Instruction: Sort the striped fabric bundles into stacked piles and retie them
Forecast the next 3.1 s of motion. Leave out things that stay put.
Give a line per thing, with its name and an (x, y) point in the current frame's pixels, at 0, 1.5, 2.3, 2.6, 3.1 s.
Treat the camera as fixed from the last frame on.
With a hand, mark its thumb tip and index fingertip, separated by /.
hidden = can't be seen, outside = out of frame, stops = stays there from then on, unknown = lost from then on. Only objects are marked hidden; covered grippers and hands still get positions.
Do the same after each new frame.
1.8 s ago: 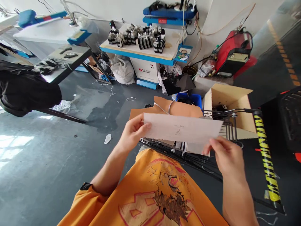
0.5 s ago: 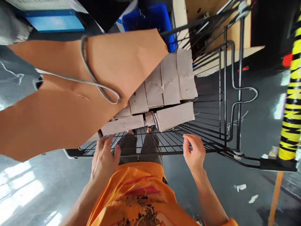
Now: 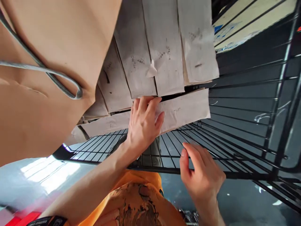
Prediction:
left hand: (160, 112)/(162, 100) (159, 112)/(162, 105) (158, 114)/(164, 101) (158, 79)/(168, 65) (159, 77)/(165, 56)

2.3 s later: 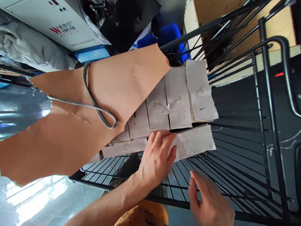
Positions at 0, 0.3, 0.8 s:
left hand: (172, 144)/(177, 135) (174, 119)/(181, 111) (173, 114)/(178, 101)

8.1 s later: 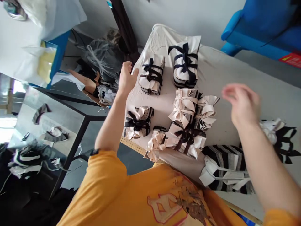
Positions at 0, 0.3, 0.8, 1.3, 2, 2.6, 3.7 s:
wide striped bundle with white ties: (226, 168) (226, 168) (224, 165) (223, 166) (214, 171) (214, 174) (214, 174)
fabric bundle with cream bows: (184, 107) (184, 107) (184, 107) (184, 107) (184, 107) (184, 107) (196, 107)
narrow fabric bundle with cream ties: (206, 112) (206, 112) (206, 112) (206, 112) (206, 112) (206, 112) (214, 118)
left hand: (141, 70)/(134, 64) (149, 143)/(150, 138) (153, 149)/(147, 138) (210, 172)/(206, 161) (208, 169)/(200, 156) (199, 156)/(195, 145) (194, 105)/(187, 98)
right hand: (233, 88)/(226, 87) (227, 158)/(223, 156) (232, 170)/(251, 170) (242, 160)/(239, 160) (230, 183)/(223, 170) unknown

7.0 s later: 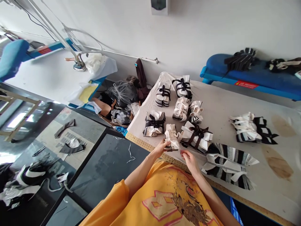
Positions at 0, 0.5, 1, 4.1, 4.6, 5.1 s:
left hand: (171, 141)/(169, 139) (166, 135)/(165, 134) (204, 162)/(200, 160) outside unknown
right hand: (182, 153)/(180, 152) (184, 158)/(182, 158) (252, 174)/(249, 175) unknown

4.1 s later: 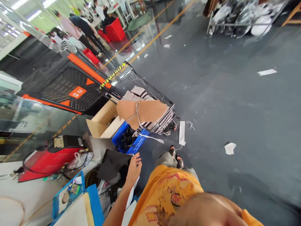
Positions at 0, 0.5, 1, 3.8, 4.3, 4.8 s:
black wire shopping cart: (140, 104) (140, 104) (142, 103) (145, 84) (145, 95) (148, 94)
left hand: (140, 161)/(139, 154) (167, 114)/(171, 110) (163, 95)/(160, 96) (188, 109)/(187, 105) (170, 146)/(169, 143) (177, 145)/(178, 143)

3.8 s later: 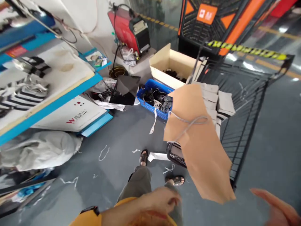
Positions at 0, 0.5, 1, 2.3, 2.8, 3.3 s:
black wire shopping cart: (226, 119) (205, 117) (208, 119) (205, 120) hidden hidden
left hand: (173, 206)/(182, 205) (127, 159)/(132, 156) (136, 160)/(139, 161) (120, 157)/(124, 156) (102, 142)/(107, 142) (69, 125)/(74, 123)

